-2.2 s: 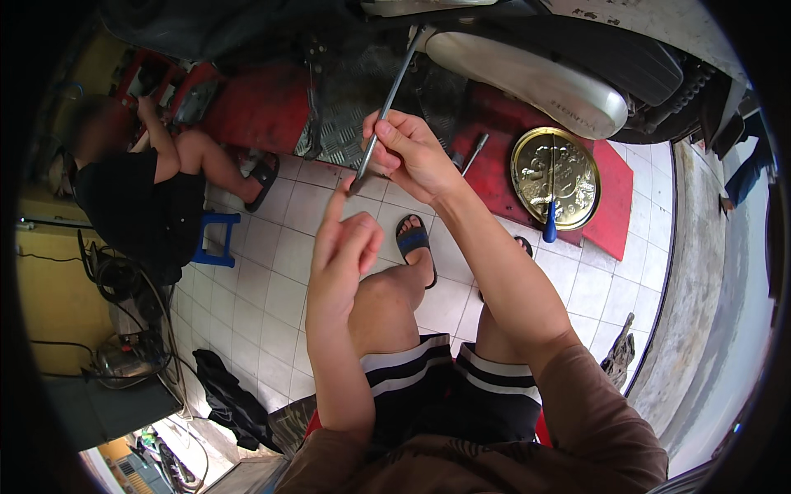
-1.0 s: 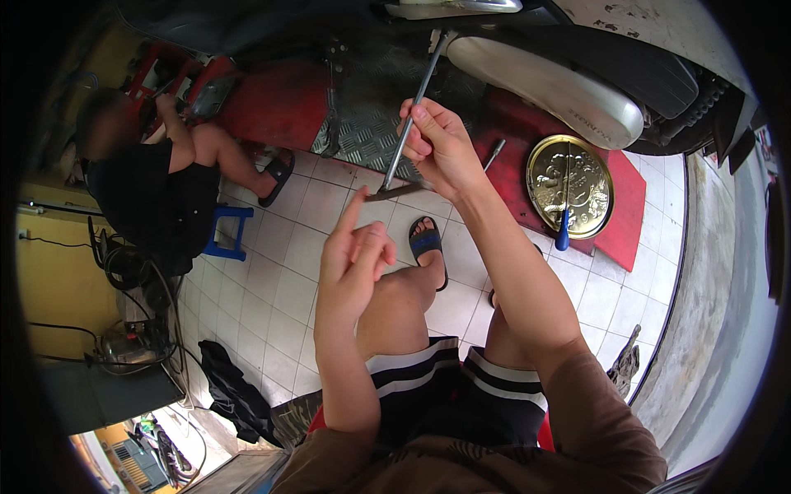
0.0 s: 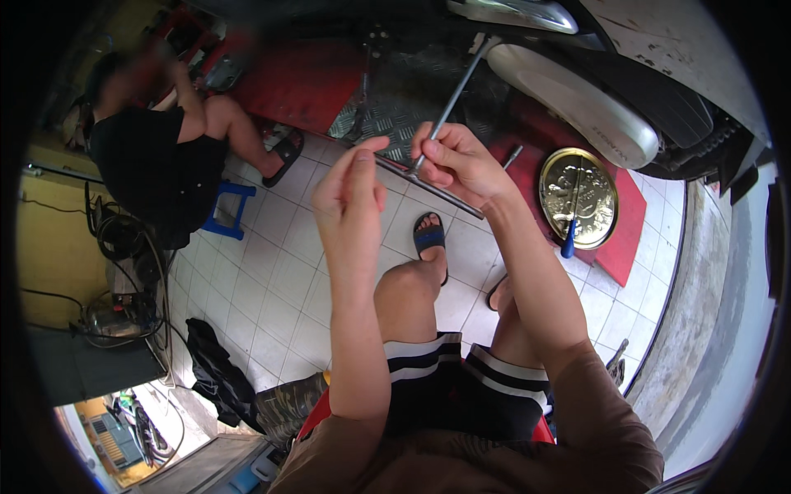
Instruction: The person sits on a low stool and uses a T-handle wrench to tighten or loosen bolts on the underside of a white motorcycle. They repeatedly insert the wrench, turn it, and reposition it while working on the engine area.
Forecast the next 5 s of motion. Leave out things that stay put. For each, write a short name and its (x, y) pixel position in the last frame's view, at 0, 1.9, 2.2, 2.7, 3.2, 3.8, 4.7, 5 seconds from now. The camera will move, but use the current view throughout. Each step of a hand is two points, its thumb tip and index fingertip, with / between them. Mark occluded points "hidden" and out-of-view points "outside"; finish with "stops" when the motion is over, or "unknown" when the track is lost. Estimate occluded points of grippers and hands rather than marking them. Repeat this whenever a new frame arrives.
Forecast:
long steel T-handle socket wrench: (441, 120) (457, 112) (451, 112) (460, 118) (478, 143) (558, 249) (502, 219) (485, 287)
left hand: (370, 156)/(395, 149) (430, 228)/(428, 182) (408, 192)/(398, 163) (435, 189)/(436, 182) (471, 226)/(465, 226) (551, 286)/(543, 287) (466, 221)/(500, 239) outside/(441, 6)
right hand: (426, 141)/(417, 156) (459, 98)/(442, 113) (460, 99)/(447, 113) (481, 63)/(499, 47) (488, 51)/(502, 46) (552, 201)/(548, 202) (510, 227)/(509, 264) (503, 315)/(502, 349)

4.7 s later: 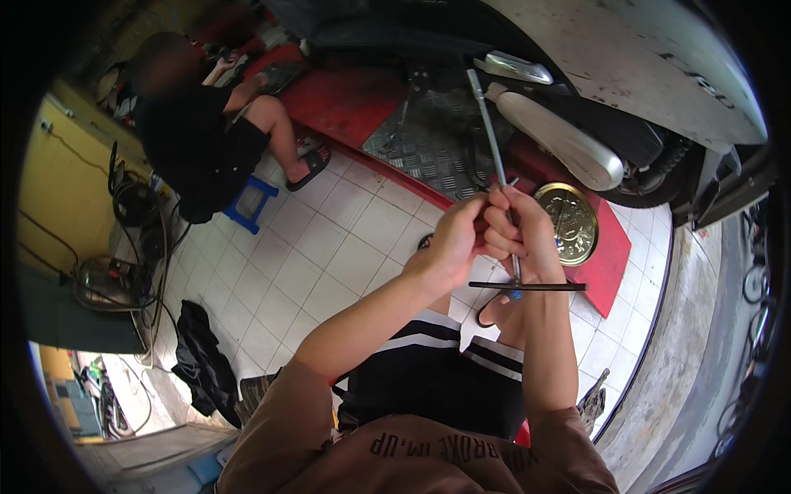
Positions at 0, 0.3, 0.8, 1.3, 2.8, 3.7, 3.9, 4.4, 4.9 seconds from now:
long steel T-handle socket wrench: (502, 185) (490, 221) (549, 191) (549, 204) (527, 154) (515, 147) (505, 137) (514, 146) (521, 146)
left hand: (479, 189)/(500, 203) (427, 42)/(480, 62) (523, 261)/(507, 253) (536, 266)/(508, 261) (518, 203)/(503, 194) (500, 178)/(493, 187) (480, 160)/(490, 175) (482, 170)/(490, 196) (502, 175)/(504, 185)
right hand: (507, 188)/(506, 208) (501, 242)/(500, 271) (549, 184)/(548, 200) (551, 194)/(544, 207) (534, 140)/(528, 145) (524, 138)/(513, 146) (501, 147)/(485, 154) (506, 148)/(497, 159) (505, 169)/(473, 170)

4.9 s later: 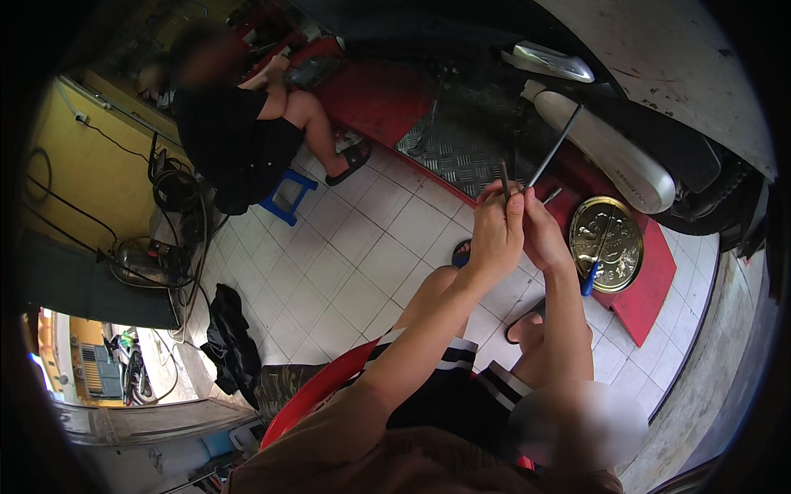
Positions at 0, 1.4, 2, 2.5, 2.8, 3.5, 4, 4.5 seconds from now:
long steel T-handle socket wrench: (548, 157) (534, 168) (530, 155) (533, 155) (532, 157) (530, 159) (534, 159) (526, 155)
left hand: (520, 194)/(526, 204) (501, 199)/(507, 208) (476, 171)/(484, 176) (478, 207)/(481, 180) (501, 228)/(513, 178) (516, 209)/(497, 239) (486, 231)/(494, 204) (505, 228)/(510, 180)
right hand: (528, 185)/(492, 184) (504, 204)/(511, 245) (518, 165)/(508, 172) (529, 157)/(518, 165) (540, 151)/(526, 159) (549, 145)/(534, 151) (538, 161)/(525, 170) (537, 153)/(522, 159)

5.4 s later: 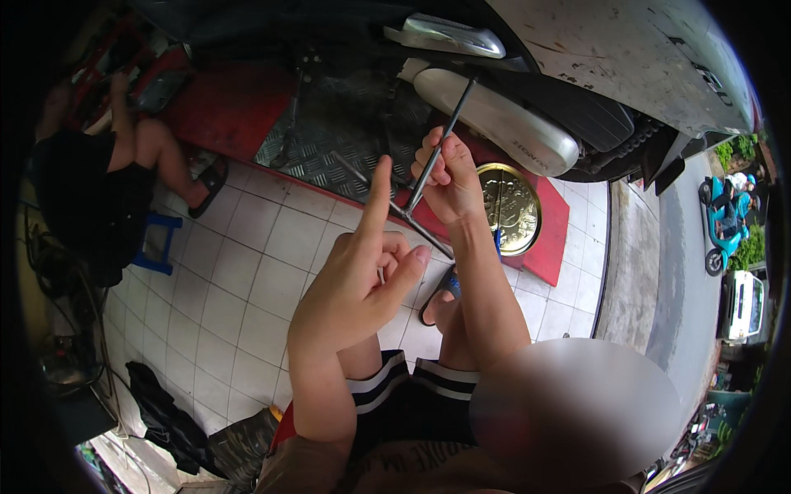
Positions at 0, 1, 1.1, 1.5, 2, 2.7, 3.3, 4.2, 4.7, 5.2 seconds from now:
long steel T-handle socket wrench: (439, 146) (442, 149) (443, 151) (441, 156) (449, 159) (452, 246) (479, 241) (529, 194) (519, 186) (511, 185)
left hand: (430, 263)/(406, 200) (430, 280)/(434, 237) (424, 273)/(440, 214) (404, 226)/(405, 203) (422, 226)/(410, 221) (422, 291)/(422, 289) (479, 282)/(471, 284) (511, 263)/(523, 249) (496, 256)/(497, 245) (503, 266)/(474, 243)
right hand: (453, 135)/(435, 141) (464, 126)/(445, 133) (465, 123)/(446, 131) (463, 122)/(441, 131) (458, 89)/(481, 75) (459, 200)/(469, 192) (475, 210)/(484, 194) (525, 128)/(510, 127) (527, 200)/(500, 208) (507, 200)/(485, 213)

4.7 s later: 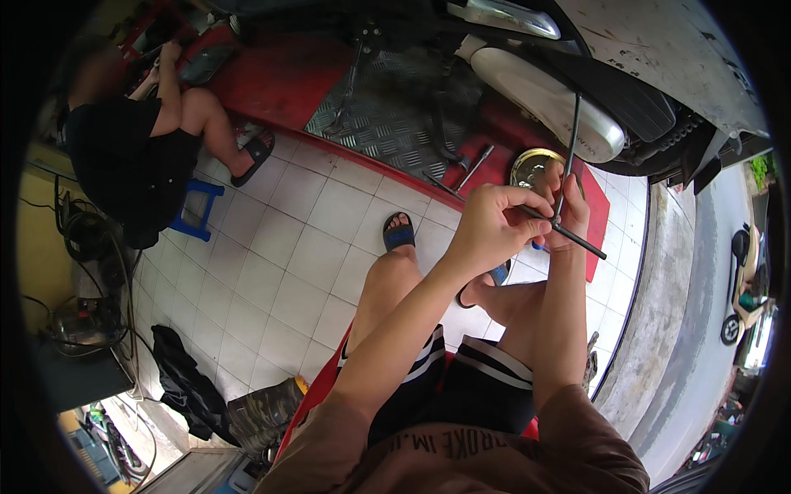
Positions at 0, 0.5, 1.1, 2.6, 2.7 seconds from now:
left hand: (547, 225)/(548, 215) (552, 237)/(526, 212) (554, 231)/(511, 209) (559, 230)/(543, 216) (560, 230)/(544, 215)
right hand: (577, 174)/(551, 182) (558, 175)/(536, 185) (568, 190)/(546, 194) (629, 208)/(608, 243) (630, 208)/(609, 243)

